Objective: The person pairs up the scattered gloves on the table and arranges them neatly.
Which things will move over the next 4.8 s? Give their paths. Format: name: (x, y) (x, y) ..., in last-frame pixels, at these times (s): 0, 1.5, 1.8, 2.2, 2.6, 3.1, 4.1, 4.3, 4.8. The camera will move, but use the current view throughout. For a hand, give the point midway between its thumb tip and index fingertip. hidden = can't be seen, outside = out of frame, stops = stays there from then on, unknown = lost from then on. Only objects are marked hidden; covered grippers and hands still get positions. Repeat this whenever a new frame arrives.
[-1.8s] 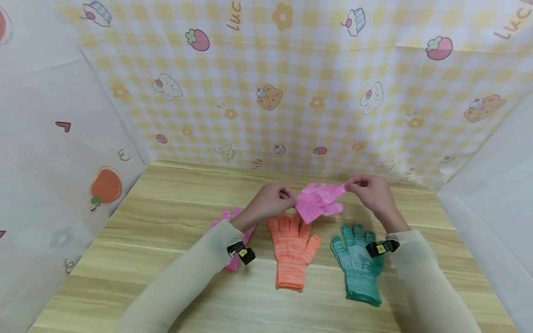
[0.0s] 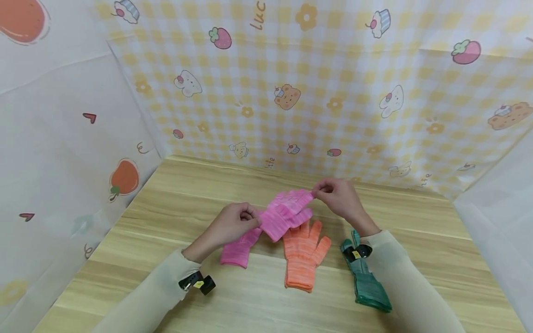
pink knit glove: (286, 213) (262, 220) (258, 223) (248, 226) (244, 228) (242, 230) stops
left hand: (257, 223) (235, 237) (230, 240) (222, 245) (219, 248) (218, 251) (220, 254) (220, 255) (221, 263)
right hand: (311, 193) (287, 197) (280, 198) (269, 199) (262, 199) (259, 202) (256, 203) (256, 205) (257, 211)

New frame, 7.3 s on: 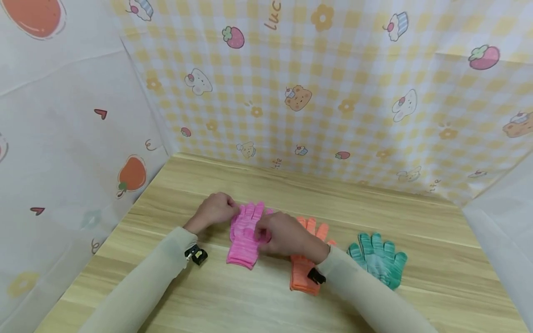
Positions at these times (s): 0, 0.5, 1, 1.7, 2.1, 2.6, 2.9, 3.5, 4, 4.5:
right hand: (256, 244) (251, 263) (249, 257) (240, 269) (240, 274) (252, 261) (252, 261) (250, 263) (250, 257) (248, 268)

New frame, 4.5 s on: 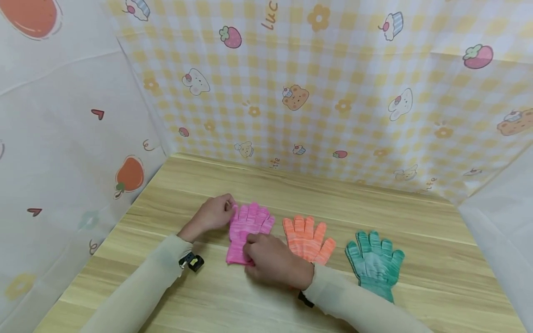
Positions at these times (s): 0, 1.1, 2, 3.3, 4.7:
left hand: (231, 210) (244, 222) (249, 234) (247, 235) (254, 237)
right hand: (247, 267) (266, 224) (270, 220) (271, 226) (267, 213)

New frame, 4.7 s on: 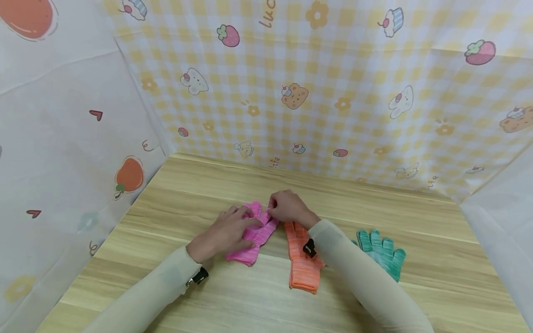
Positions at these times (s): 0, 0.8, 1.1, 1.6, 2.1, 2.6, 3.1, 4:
left hand: (254, 237) (249, 236) (249, 238) (248, 238) (246, 232) (246, 232) stops
right hand: (267, 213) (258, 203) (255, 205) (258, 207) (262, 216) (264, 217) (271, 224) (272, 222)

